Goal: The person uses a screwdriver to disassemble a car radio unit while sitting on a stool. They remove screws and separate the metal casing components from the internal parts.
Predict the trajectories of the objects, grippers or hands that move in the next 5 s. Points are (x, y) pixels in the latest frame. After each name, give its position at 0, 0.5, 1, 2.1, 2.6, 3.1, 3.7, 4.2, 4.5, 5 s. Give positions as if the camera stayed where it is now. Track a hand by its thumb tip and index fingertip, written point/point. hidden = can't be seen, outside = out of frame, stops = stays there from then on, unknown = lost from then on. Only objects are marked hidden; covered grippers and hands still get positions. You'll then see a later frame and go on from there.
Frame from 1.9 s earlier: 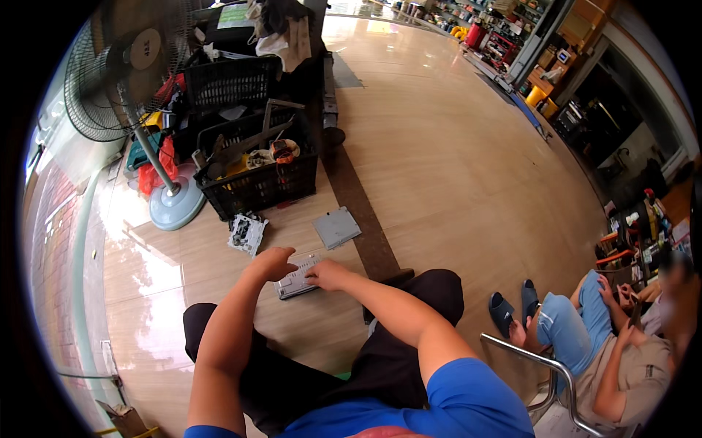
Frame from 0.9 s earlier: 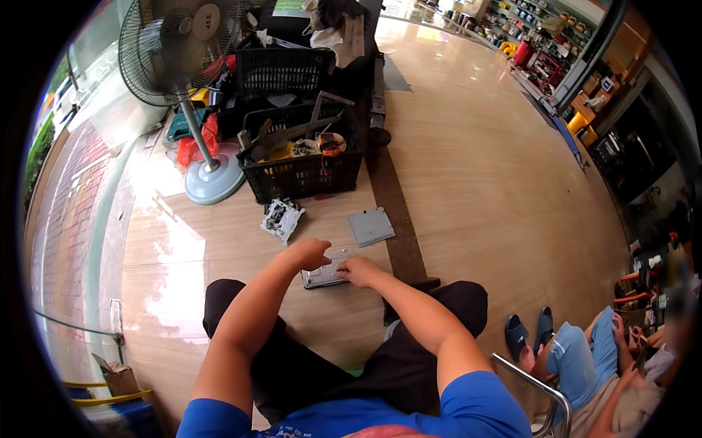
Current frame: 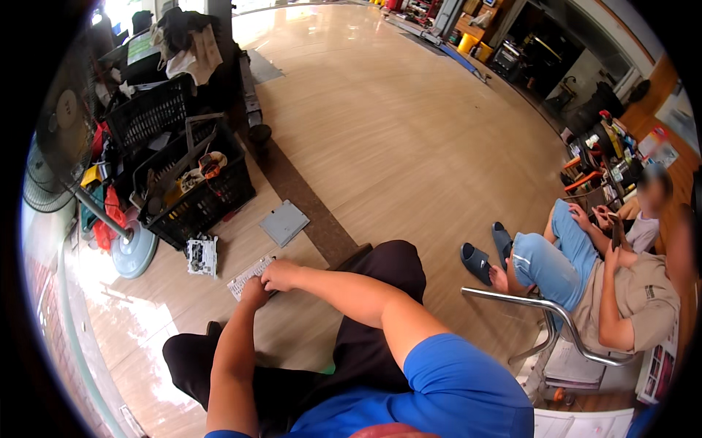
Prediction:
small screwdriver: hidden hidden hidden (263, 283) (266, 283) (268, 282) (265, 284) (263, 286) (272, 278) (277, 276)

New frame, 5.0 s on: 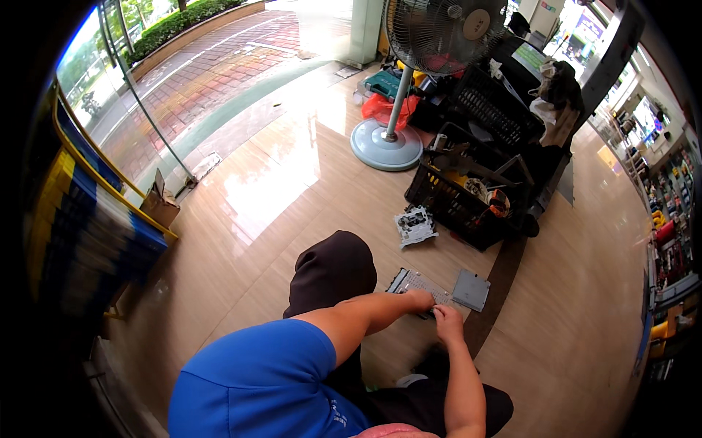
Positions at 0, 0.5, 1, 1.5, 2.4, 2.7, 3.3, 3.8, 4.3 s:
small screwdriver: (433, 308) (433, 307) (432, 305) (424, 298) (423, 296) (429, 303) (429, 305) (433, 307) (435, 306)
left hand: (425, 309)/(425, 307) (425, 309)/(425, 308) (421, 308)/(424, 306) (415, 306)/(415, 298) (413, 300)/(413, 297) (418, 303)/(419, 300) (417, 305)/(418, 302) (419, 305)/(422, 303) (423, 307)/(423, 306)

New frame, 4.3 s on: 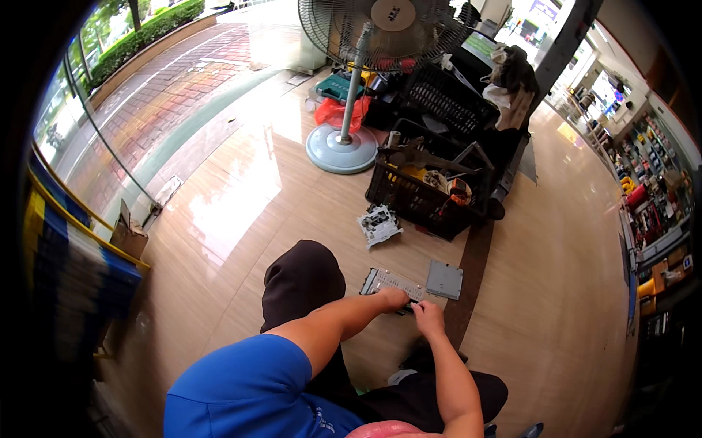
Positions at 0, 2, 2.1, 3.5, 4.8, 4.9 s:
left hand: (402, 305)/(402, 303) (398, 306)/(399, 299) (396, 303)/(397, 296) (386, 293)/(389, 292) (396, 301)/(397, 296) (396, 302)/(397, 298)
right hand: (415, 306)/(418, 305) (407, 305)/(407, 303) (404, 302)/(405, 301) (396, 294)/(401, 293) (399, 300)/(401, 300) (402, 298)/(405, 298)

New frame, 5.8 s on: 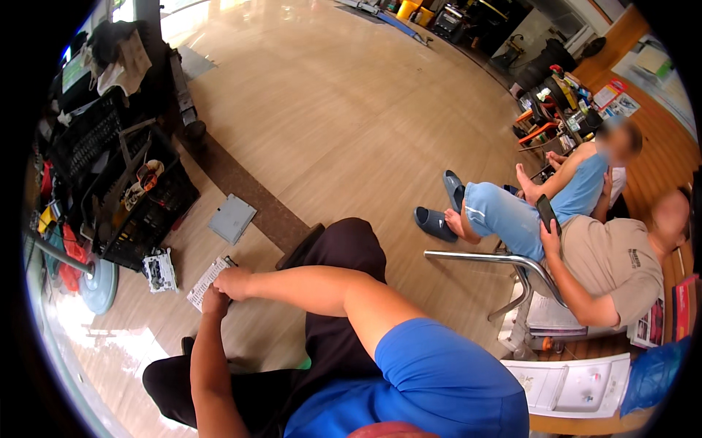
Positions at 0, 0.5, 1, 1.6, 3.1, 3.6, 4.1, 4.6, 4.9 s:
small screwdriver: hidden hidden (218, 266) (185, 258) hidden (277, 220) (266, 212) (257, 205) (253, 202)
left hand: (228, 289)/(224, 286) (229, 291)/(229, 291) (211, 283)/(209, 284) (174, 249)/(180, 252) (123, 299)/(125, 294) (124, 293)/(125, 286) (129, 297)/(130, 291) (140, 316)/(135, 311) (136, 308)/(134, 303)
right hand: (221, 291)/(223, 287) (223, 280)/(226, 278) (218, 257)/(219, 254) (179, 249)/(181, 253) (244, 227)/(247, 228) (258, 206)/(254, 200) (254, 232)/(256, 230) (241, 218)/(238, 217) (236, 218)/(234, 219)

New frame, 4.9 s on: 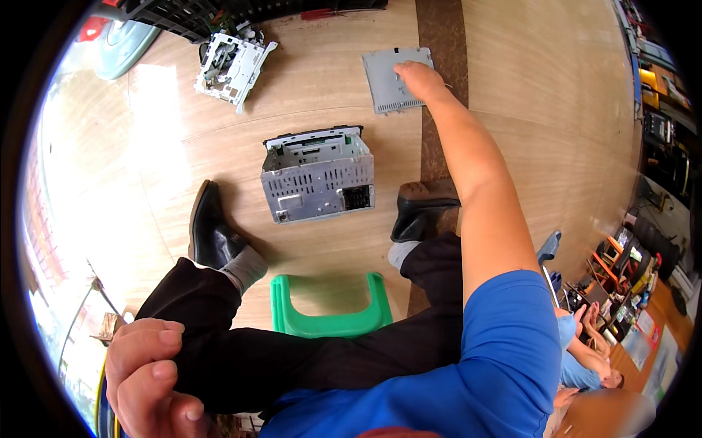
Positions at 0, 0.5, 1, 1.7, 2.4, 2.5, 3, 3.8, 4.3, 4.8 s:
small screwdriver: (445, 84) (438, 88) hidden hidden hidden hidden (376, 259) (337, 210) stops
left hand: (198, 412)/(163, 351) (215, 432)/(173, 367) outside/(174, 382) outside/(186, 389) (187, 369)/(170, 357) (189, 370)/(168, 353) (279, 227)/(271, 200) (246, 156)/(250, 149) (273, 175)/(275, 165) (308, 183)/(308, 172)
right hand: (407, 76)/(401, 72) (393, 80)/(396, 79) (402, 78)/(405, 77) (387, 89)/(388, 87) (437, 109)/(434, 96) (441, 117)/(439, 107) (378, 261)/(389, 245) (344, 213)/(348, 205) (338, 211)/(346, 200) (336, 213)/(346, 202)

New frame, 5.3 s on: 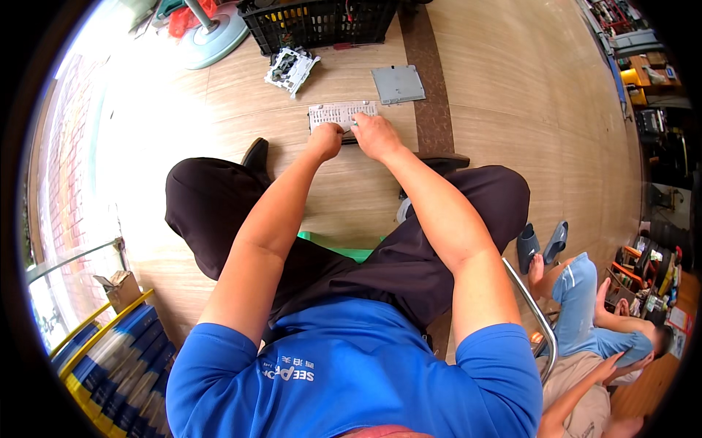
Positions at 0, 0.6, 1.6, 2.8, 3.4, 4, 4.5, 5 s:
right hand: (352, 127)/(359, 124) (348, 133)/(357, 131) (340, 135)/(346, 134) (336, 136)/(338, 133) (340, 135)/(344, 131) (338, 132)/(342, 131) stops

